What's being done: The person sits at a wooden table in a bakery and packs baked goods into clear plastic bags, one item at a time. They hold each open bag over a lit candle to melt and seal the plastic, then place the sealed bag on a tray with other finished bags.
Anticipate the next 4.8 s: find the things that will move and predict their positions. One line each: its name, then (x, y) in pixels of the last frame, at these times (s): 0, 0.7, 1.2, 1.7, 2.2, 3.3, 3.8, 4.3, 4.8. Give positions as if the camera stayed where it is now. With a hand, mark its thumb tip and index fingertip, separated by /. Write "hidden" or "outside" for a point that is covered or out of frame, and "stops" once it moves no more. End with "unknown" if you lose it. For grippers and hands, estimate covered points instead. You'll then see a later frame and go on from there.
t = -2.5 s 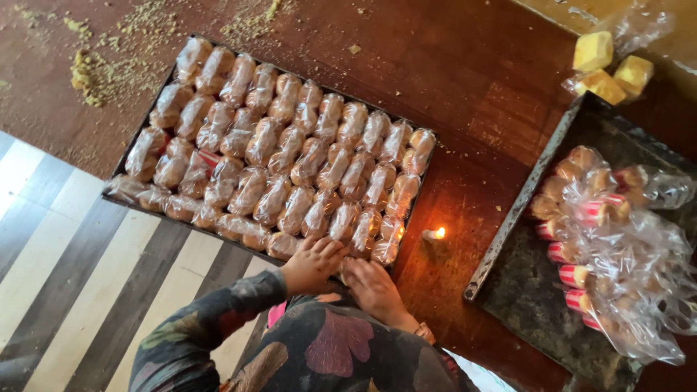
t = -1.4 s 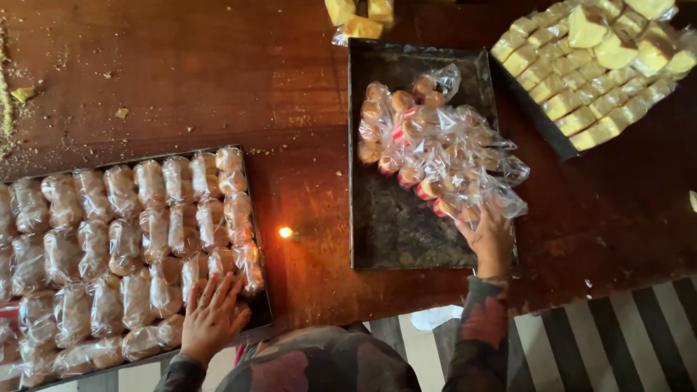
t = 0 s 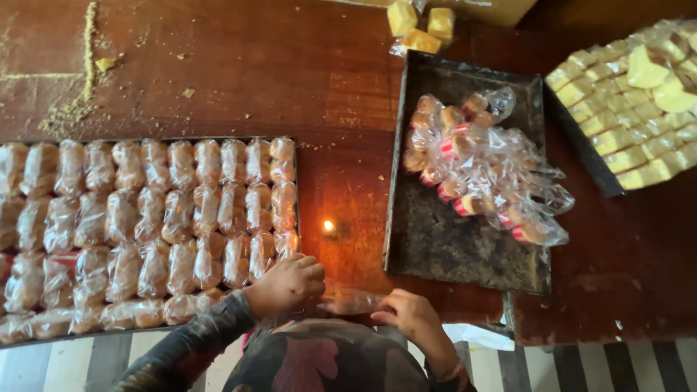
clear bag of red-striped cupcakes: (351, 302) (351, 308) (338, 290) (340, 278) (342, 254) (321, 268) (311, 267) (255, 243) (156, 206)
left hand: (318, 303)/(315, 294) (340, 323)/(351, 321) (344, 286)/(343, 271) (333, 267)/(337, 268) (332, 238)/(339, 241) (319, 268)/(320, 271) (318, 292)/(312, 293) (245, 256)/(242, 258) (142, 232)/(127, 232)
right hand: (376, 310)/(380, 303) (354, 293)/(364, 285) (343, 307)/(340, 295) (341, 254)/(340, 246) (350, 230)/(345, 236) (328, 263)/(338, 259) (324, 261)/(329, 255) (366, 258)/(355, 261) (471, 225)/(481, 221)

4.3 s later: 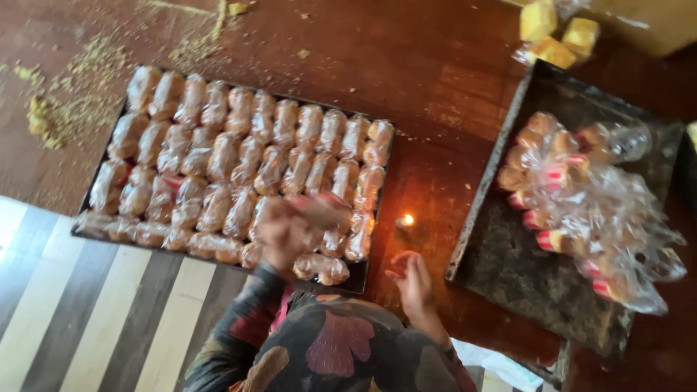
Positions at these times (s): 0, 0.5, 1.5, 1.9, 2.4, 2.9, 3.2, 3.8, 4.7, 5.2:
clear bag of red-striped cupcakes: (319, 215) (233, 154) (258, 167) stops
clear bag of red-striped cupcakes: (566, 242) (566, 242) (574, 264) (429, 272) (407, 276) (384, 275) (369, 293) (386, 263) (395, 238) (387, 248)
left hand: (304, 223)/(301, 224) (219, 174)/(207, 171) (392, 259)/(402, 249) (427, 273)/(431, 260) (386, 278)/(397, 267) (385, 283)/(391, 276) (382, 261)/(382, 256) (384, 248)/(384, 250) (388, 219)/(390, 226) (377, 249)/(377, 246)
right hand: (416, 258)/(404, 258) (539, 259)/(553, 258) (573, 268)/(577, 273) (450, 267)/(465, 276) (430, 267)/(424, 268) (387, 291)/(384, 276) (377, 286)/(379, 277) (396, 252)/(396, 239) (408, 219)/(408, 227) (387, 247)/(395, 248)

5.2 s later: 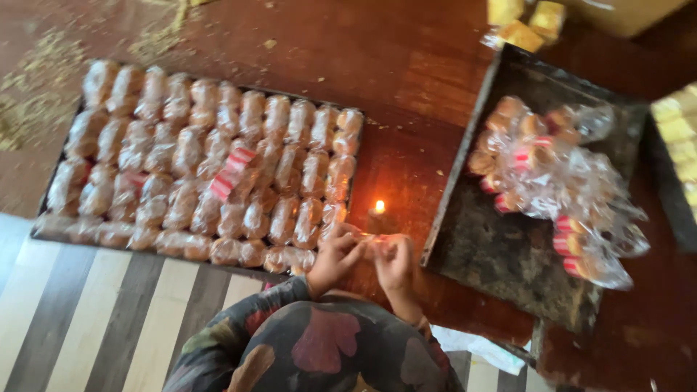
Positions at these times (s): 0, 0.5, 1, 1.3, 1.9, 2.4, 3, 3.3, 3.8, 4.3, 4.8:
clear bag of red-striped cupcakes: (372, 246) (306, 216) (262, 185) (265, 192) (264, 201) stops
clear bag of red-striped cupcakes: (523, 203) (523, 203) (519, 199) (534, 206) (418, 305) (401, 296) (372, 294) (364, 279) (383, 275) (379, 269) (382, 235)
left hand: (362, 248)/(362, 245) (305, 228)/(302, 224) (253, 198)/(234, 196) (256, 205)/(240, 201) (400, 310)/(420, 288) (372, 304)/(381, 289) (371, 308)/(383, 299) (363, 286)/(372, 272) (378, 278)/(383, 268) (377, 253)/(373, 260) (374, 217)/(381, 226)
right hand: (373, 245)/(380, 245) (414, 230)/(418, 229) (531, 200)/(559, 190) (556, 204)/(562, 203) (441, 326)/(451, 316) (411, 293)/(426, 296) (373, 296)/(374, 289) (377, 287)/(382, 286) (379, 280)/(386, 274) (397, 254)/(402, 240) (390, 213)/(385, 220)

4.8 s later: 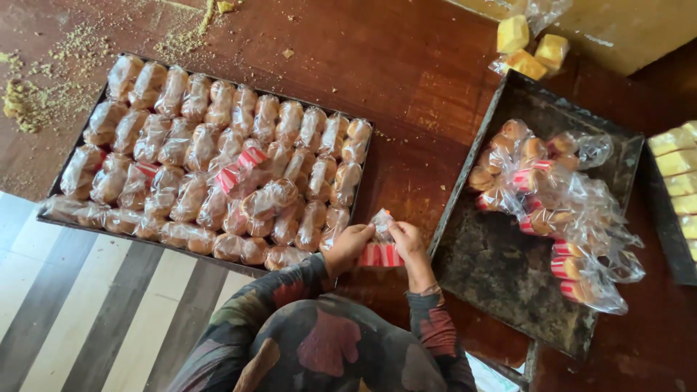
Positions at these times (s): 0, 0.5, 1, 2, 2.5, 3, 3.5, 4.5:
clear bag of red-striped cupcakes: (380, 244) (385, 246) (384, 249) (295, 210) (295, 219) stops
clear bag of red-striped cupcakes: (547, 222) (547, 222) (547, 222) (543, 214) (410, 297) (388, 299) (364, 291) (363, 282)
left hand: (373, 225)/(380, 235) (378, 227)/(383, 237) (375, 258)/(372, 255) (297, 232)/(276, 219) (397, 298)/(418, 268) (365, 305)/(385, 271) (361, 305)/(372, 304) (371, 270)/(374, 264)
right hand: (390, 222)/(384, 229) (395, 225)/(391, 235) (384, 247)/(392, 250) (514, 202)/(525, 201) (457, 293)/(461, 294) (403, 314)/(412, 309) (376, 289)/(382, 284) (369, 281)/(373, 274)

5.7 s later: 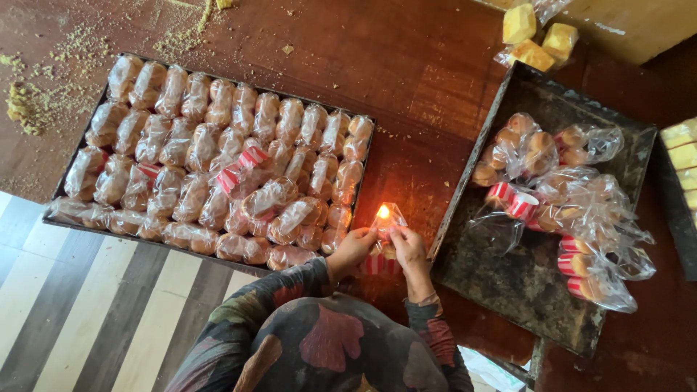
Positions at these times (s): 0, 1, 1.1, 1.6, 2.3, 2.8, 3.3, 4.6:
clear bag of red-striped cupcakes: (383, 245) (395, 255) (394, 260) (364, 216) (302, 147) (311, 146) stops
clear bag of red-striped cupcakes: (511, 206) (511, 206) (511, 206) (511, 206) (498, 203) (457, 290) (426, 270) (385, 267)
left hand: (376, 228)/(386, 238) (386, 266)/(382, 264) (387, 278)/(385, 272) (353, 234)/(352, 229) (301, 157)/(286, 136) (426, 287)/(453, 263) (390, 300)/(395, 290) (391, 255)/(394, 242)
right hand: (392, 227)/(387, 229) (398, 254)/(409, 249) (398, 255)/(411, 248) (439, 240)/(441, 237) (488, 227)/(490, 223) (474, 308)/(470, 307) (423, 301)/(429, 287) (389, 273)/(388, 263)

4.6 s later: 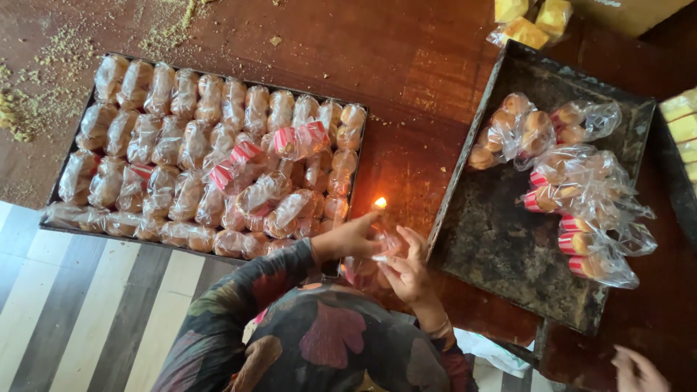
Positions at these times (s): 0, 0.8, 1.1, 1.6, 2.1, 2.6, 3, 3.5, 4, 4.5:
clear bag of red-striped cupcakes: (372, 256) (381, 241) (375, 231) (375, 227) (359, 222) (336, 236) (310, 216) (231, 123) (260, 130) (242, 130)
left hand: (382, 244)/(385, 231) (379, 216)/(386, 225) (375, 209)/(384, 219) (373, 203)/(375, 215) (357, 223)/(361, 230) (321, 248)/(316, 244) (293, 241)/(286, 233) (216, 126)/(215, 133) (245, 129)/(245, 123) (224, 152)/(219, 136)
right hand: (380, 261)/(378, 252) (396, 222)/(394, 226) (395, 214)/(394, 223) (393, 207)/(393, 216) (371, 226)/(376, 230) (360, 246)/(371, 248) (335, 223)/(342, 218) (298, 267)/(302, 264) (274, 268)/(281, 262) (281, 303)/(287, 295)

